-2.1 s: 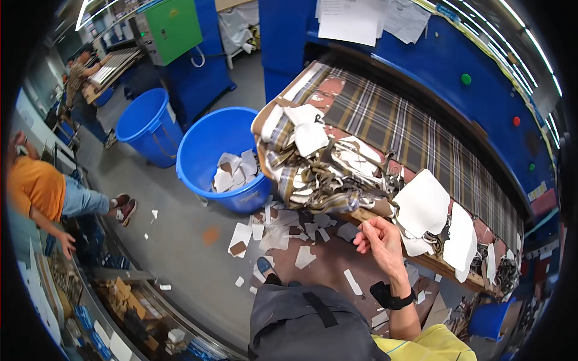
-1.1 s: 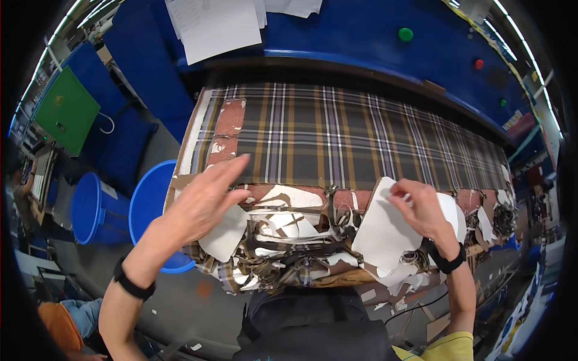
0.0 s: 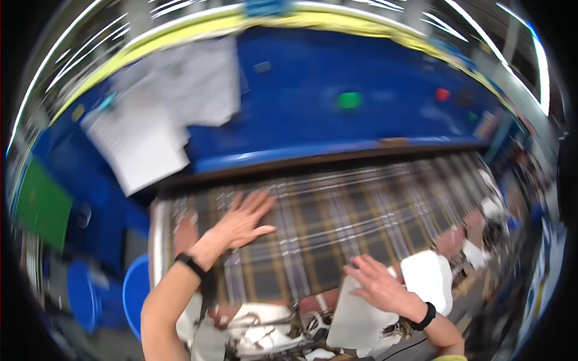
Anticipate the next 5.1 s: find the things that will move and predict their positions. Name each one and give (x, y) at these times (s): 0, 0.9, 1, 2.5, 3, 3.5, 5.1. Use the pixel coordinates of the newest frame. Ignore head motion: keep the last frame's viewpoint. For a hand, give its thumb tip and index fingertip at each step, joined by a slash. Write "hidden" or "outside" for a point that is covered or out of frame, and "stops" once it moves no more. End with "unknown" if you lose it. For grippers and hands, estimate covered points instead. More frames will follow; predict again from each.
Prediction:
left hand: (270, 233)/(268, 200) (288, 215)/(289, 189) (306, 225)/(309, 201) (407, 200)/(397, 176) (399, 170)/(385, 153) (406, 166)/(387, 153) outside
right hand: (353, 292)/(348, 269) (441, 291)/(443, 283) (442, 284)/(442, 278) (481, 201)/(475, 196) (439, 163)/(436, 153) (461, 154)/(463, 150) (463, 76)/(462, 65)

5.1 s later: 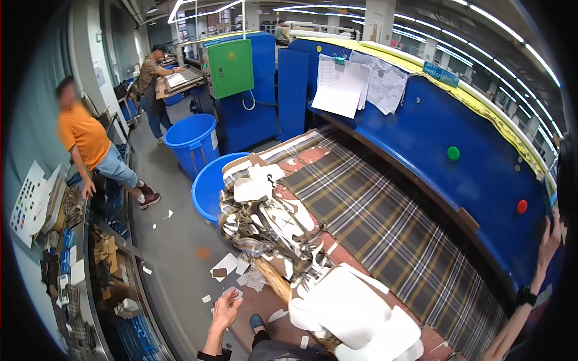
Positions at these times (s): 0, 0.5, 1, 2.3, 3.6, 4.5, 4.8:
blue rectangular cutting die with cross brace: (551, 191) (450, 229) (350, 208) (356, 209) (360, 215) (352, 208) (328, 207)
left hand: (241, 300)/(233, 289) (203, 229)/(201, 219) (251, 171)/(256, 153) (294, 197)/(303, 194) (282, 193)/(294, 171) (283, 196)/(294, 166) (282, 196)/(292, 163)
right hand: (552, 220)/(556, 209) (434, 295)/(436, 293) (351, 259)/(352, 252) (342, 260)/(360, 256) (372, 190)/(378, 182) (389, 197)/(389, 208) (358, 209)/(356, 221)

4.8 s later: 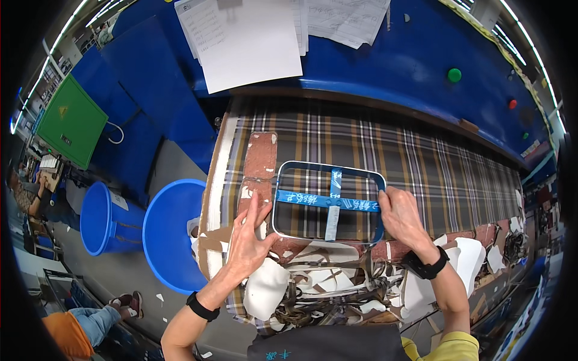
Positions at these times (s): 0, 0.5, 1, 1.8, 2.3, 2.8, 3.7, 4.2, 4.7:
large sliding cutting board covered with plaid fabric: (379, 212) (379, 212) (379, 212) (379, 212) (379, 212) (379, 212) (379, 212) (379, 212) (394, 218)
left hand: (278, 238)/(252, 192) (275, 237)/(260, 194) (273, 238)/(273, 207) (274, 240)/(279, 214) (273, 244)/(278, 218) (270, 242)/(274, 216) (274, 243)/(278, 214) (276, 246)/(281, 219) (274, 234)/(275, 209)
right hand: (383, 191)/(386, 204) (371, 192)/(376, 204) (369, 199)/(370, 203) (352, 243)/(363, 235) (353, 245)/(364, 241) (351, 245)/(361, 237) (353, 243)/(362, 240) (357, 249)/(365, 241) (346, 234)/(358, 229)

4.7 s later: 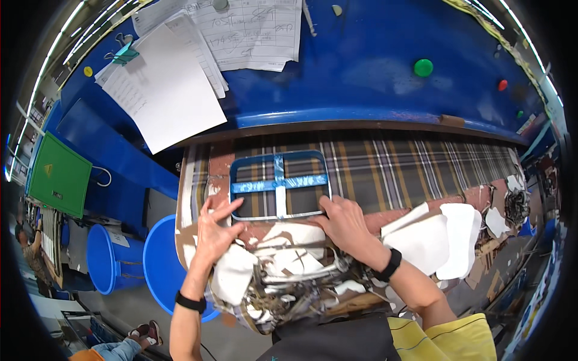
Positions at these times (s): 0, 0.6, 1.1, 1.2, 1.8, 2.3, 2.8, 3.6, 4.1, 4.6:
blue rectangular cutting die with cross brace: (280, 185) (297, 269) (297, 269) (297, 269) hidden hidden hidden (285, 319) (264, 340) (363, 316)
large sliding cutting board covered with plaid fabric: (366, 194) (406, 223) (403, 235) (403, 235) (403, 235) (403, 235) (413, 238) (377, 283) stops
left hand: (244, 226)/(241, 202) (354, 299)/(354, 283) (367, 293)/(355, 273) (410, 266)/(422, 238) (374, 316)/(377, 297) (361, 300)/(383, 281) (360, 282)/(383, 264) (231, 300)/(228, 276) (235, 298)/(237, 282) (240, 308)/(224, 283)
right hand: (314, 216)/(326, 209) (488, 178)/(485, 169) (537, 149)/(532, 156) (537, 147)/(534, 153) (476, 261)/(474, 259) (425, 274)/(427, 275) (432, 258)/(432, 259) (298, 304)/(307, 292) (280, 313)/(282, 306) (365, 297)/(366, 284)

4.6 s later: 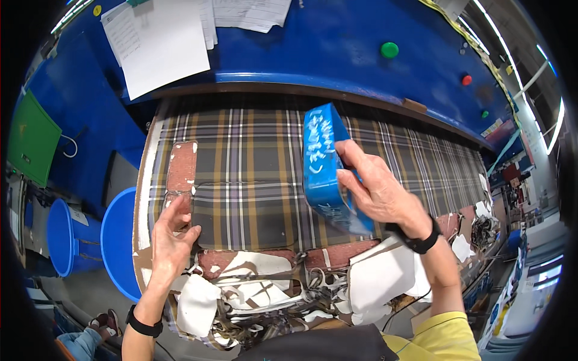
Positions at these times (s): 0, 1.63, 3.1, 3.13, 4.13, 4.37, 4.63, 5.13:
blue rectangular cutting die with cross brace: (336, 171) (354, 207) (353, 209) (353, 209) (341, 211) (344, 210) (343, 211) (339, 212)
cut rectangular plaid fabric piece: (246, 215) (229, 223) stops
left hand: (194, 230)/(181, 196) (295, 243)/(274, 194) (293, 252)/(294, 212) (293, 252)/(294, 212) (291, 260)/(291, 220) (297, 258)/(298, 218) (297, 259)/(298, 218) (292, 263)/(292, 220)
right hand: (334, 174)/(333, 158) (364, 242)/(367, 200) (368, 247)/(379, 236) (368, 246)/(378, 236) (367, 253)/(378, 242) stops

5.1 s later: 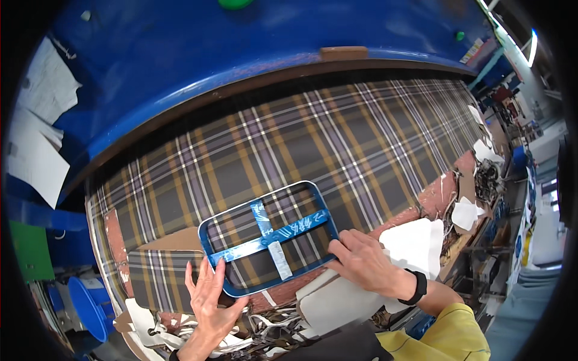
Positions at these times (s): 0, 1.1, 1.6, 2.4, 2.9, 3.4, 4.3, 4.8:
blue rectangular cutting die with cross brace: (268, 238) (289, 288) hidden hidden hidden hidden (298, 304) (394, 262)
large sliding cutting board covered with plaid fabric: (316, 208) (368, 274) (377, 270) (377, 270) (369, 251) (367, 232) (355, 221) (355, 221)
left hand: (244, 296)/(221, 259) (327, 334)/(320, 327) (335, 332)/(318, 330) (329, 323)/(313, 323) (322, 327)/(308, 328) (332, 338)/(318, 332) (236, 325)/(215, 300) (223, 333)/(177, 311)
right hand: (330, 266)/(336, 251) (491, 151)/(486, 129) (525, 132)/(514, 122) (439, 243)/(437, 244) (442, 237)/(437, 238) (436, 245)/(435, 241) (276, 316)/(264, 311) (398, 273)/(409, 270)

